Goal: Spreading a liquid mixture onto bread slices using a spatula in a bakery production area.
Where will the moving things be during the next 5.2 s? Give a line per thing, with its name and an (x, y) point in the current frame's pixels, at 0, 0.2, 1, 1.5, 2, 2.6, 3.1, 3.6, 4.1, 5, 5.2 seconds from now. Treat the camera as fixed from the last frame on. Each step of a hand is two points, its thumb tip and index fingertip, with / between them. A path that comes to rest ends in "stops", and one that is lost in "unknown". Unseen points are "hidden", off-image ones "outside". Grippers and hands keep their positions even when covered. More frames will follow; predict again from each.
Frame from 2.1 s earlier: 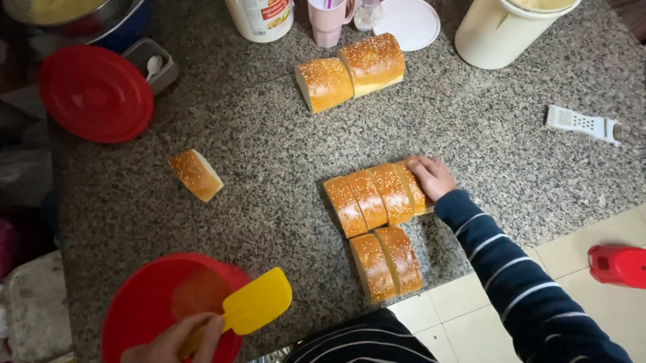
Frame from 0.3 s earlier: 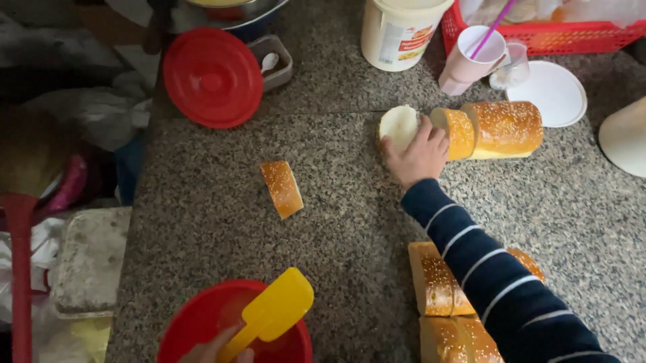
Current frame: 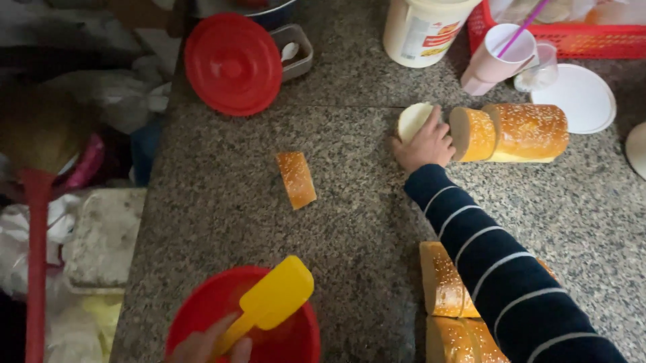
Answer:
yellow spatula: (263, 305) (228, 306) (163, 345) (248, 348) (273, 338) (262, 354) outside outside outside (252, 351) (270, 337)
sesame bread slice: (415, 123) (402, 128) (356, 330) (366, 339) (371, 329) (370, 325) (343, 351) outside (367, 359) (388, 330) (388, 333)
left hand: (245, 334)/(231, 310) (212, 349)/(198, 320) outside (241, 358)/(237, 351) outside outside outside outside outside (241, 360)/(236, 357) (257, 358)/(257, 356)
right hand: (390, 139)/(441, 106) (386, 139)/(434, 106) (367, 292)/(327, 289) (381, 297)/(352, 294) (384, 292)/(355, 286) (388, 292)/(357, 284) (366, 303)/(331, 304) (377, 314)/(337, 298) (385, 308)/(348, 297) (410, 297)/(377, 286) (407, 303)/(374, 289)

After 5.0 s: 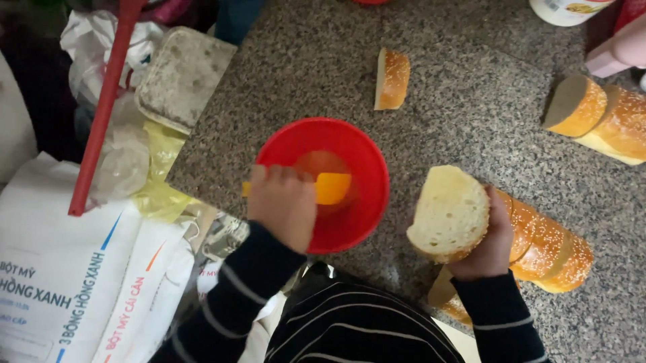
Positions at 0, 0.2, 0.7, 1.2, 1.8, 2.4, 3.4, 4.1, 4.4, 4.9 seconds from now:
yellow spatula: (320, 189) (333, 188) (340, 194) (335, 192) (383, 178) (429, 220) (388, 231) (371, 221) (371, 205) (329, 194)
sesame bread slice: (449, 214) (450, 215) (445, 212) (437, 207) (431, 188) (415, 228) (446, 228) (459, 219) (451, 213) (426, 166)
left hand: (310, 190)/(303, 189) (318, 199)/(314, 201) (316, 209)/(321, 218) (317, 199)/(316, 195) (366, 176)/(350, 174) (421, 201)/(400, 188) (378, 219)/(350, 223) (359, 215)/(334, 218) (355, 200)/(330, 202) (313, 189)/(291, 206)
right hand: (489, 189)/(452, 178) (486, 191)/(450, 179) (483, 188)/(441, 180) (484, 189)/(442, 177) (480, 166)/(427, 151) (433, 194)/(417, 178) (475, 183)/(441, 191) (495, 178)/(456, 178) (491, 176)/(446, 177) (423, 174)/(469, 153)

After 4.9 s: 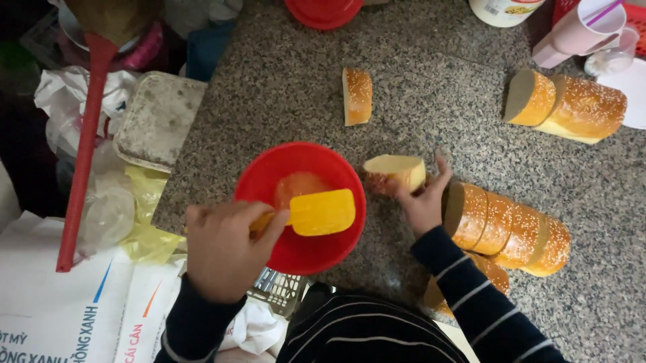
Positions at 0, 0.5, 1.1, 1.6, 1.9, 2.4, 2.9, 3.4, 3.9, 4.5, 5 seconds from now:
yellow spatula: (303, 215) (292, 205) (314, 201) (310, 212) (309, 207) (353, 178) (342, 202) (321, 170) (347, 188) (335, 211) (312, 204)
sesame bread slice: (396, 173) (383, 182) (407, 204) (410, 212) (416, 211) (389, 213) (397, 221) (404, 221) (405, 233) (409, 226) (426, 219)
left hand: (286, 213)/(268, 232) (283, 205)/(271, 207) (298, 221)/(303, 230) (293, 225)/(293, 233) (283, 211)/(286, 210) (323, 184)/(323, 180) (317, 199)/(306, 208) (310, 168)/(289, 181) (326, 177)/(305, 189) (310, 202)/(293, 218) (296, 220)/(295, 226)
right hand: (393, 182)/(434, 156) (365, 203)/(398, 155) (433, 182)/(418, 166) (445, 184)/(409, 184) (447, 182)/(413, 177) (423, 173)/(387, 175) (434, 177)/(392, 172) (438, 182)/(395, 181) (433, 185)/(396, 184) (442, 187)/(398, 183) (457, 191)/(421, 183)

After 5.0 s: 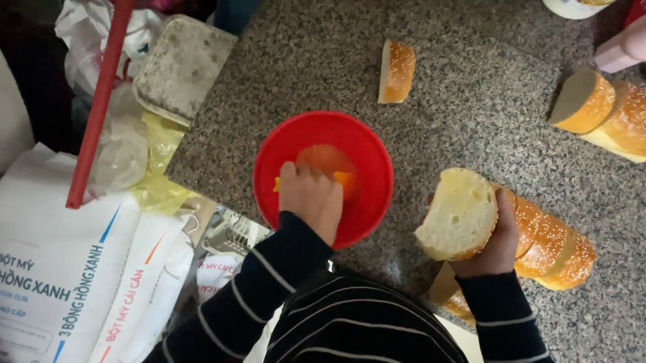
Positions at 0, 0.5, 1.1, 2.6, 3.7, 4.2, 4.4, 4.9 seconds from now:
yellow spatula: (339, 182) (343, 190) (339, 189) (444, 201) (374, 233) (407, 263) (375, 257) (405, 247)
sesame bread slice: (458, 215) (445, 208) (439, 210) (432, 241) (485, 226) (485, 233) (511, 251) (569, 337)
left hand: (321, 195)/(319, 200) (316, 204)/(320, 215) (315, 202)/(317, 212) (437, 186)/(406, 171) (367, 228)/(342, 226) (387, 250)/(357, 255) (359, 244)/(335, 251) (391, 237)/(375, 237)
right hand: (500, 191)/(459, 177) (488, 190)/(447, 177) (484, 193)/(444, 182) (435, 196)/(409, 179) (512, 183)/(464, 182) (518, 201)/(470, 183) (548, 224)/(496, 201) (595, 326)/(574, 305)

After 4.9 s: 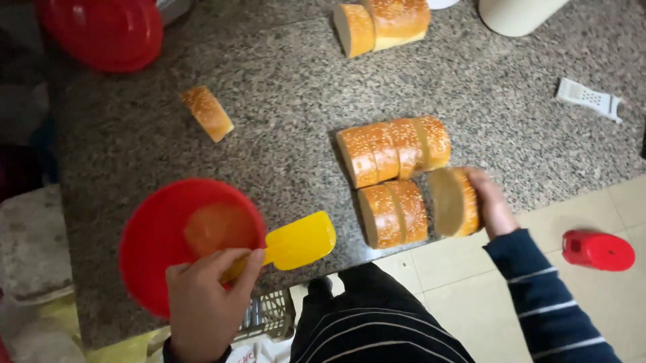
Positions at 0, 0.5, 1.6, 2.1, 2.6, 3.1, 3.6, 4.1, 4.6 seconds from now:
yellow spatula: (282, 249) (301, 237) (201, 231) (197, 217) (149, 239) (126, 262) outside outside (230, 358)
sesame bread slice: (454, 202) (433, 207) (428, 198) stops
sesame bread slice: (354, 29) (354, 29) (351, 29) (334, 27) (245, 101) stops
gray plastic utensil basket: (264, 315) (264, 315) (264, 315) (264, 315) (264, 315) (264, 315) (264, 315) (237, 311) (237, 299)
left hand: (260, 254)/(256, 261) (285, 240)/(276, 244) (186, 254)/(169, 249) (182, 238)/(169, 230) (137, 274)/(121, 263) (121, 298)/(133, 311) outside (232, 362)/(238, 356) (241, 349)/(245, 346)
right hand: (471, 175)/(454, 171) (437, 184)/(432, 176) (349, 43)/(370, 29) (321, 39)/(354, 20) (233, 122)/(262, 93) (350, 108)/(351, 108) (326, 144)/(330, 143) unknown

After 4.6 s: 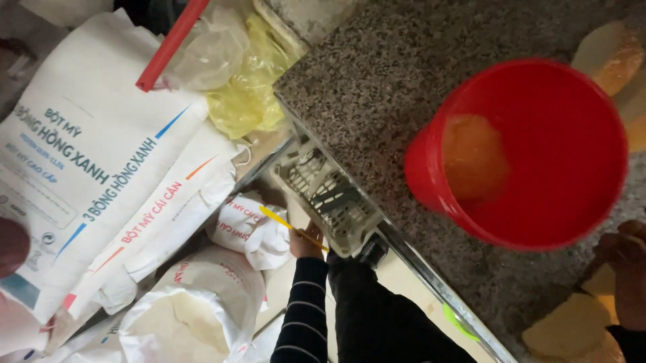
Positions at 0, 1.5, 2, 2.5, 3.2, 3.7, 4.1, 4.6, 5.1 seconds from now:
yellow spatula: (286, 224) hidden hidden outside outside (564, 159) (486, 130) (548, 167) outside
sesame bread slice: outside outside outside outside (624, 237) (609, 254) (592, 258) (605, 263) (630, 244)
red plastic bowl: (520, 154) (520, 154) (524, 148) (528, 142) (549, 150) stops
right hand: (627, 244)/(623, 227) outside outside outside outside outside outside outside outside

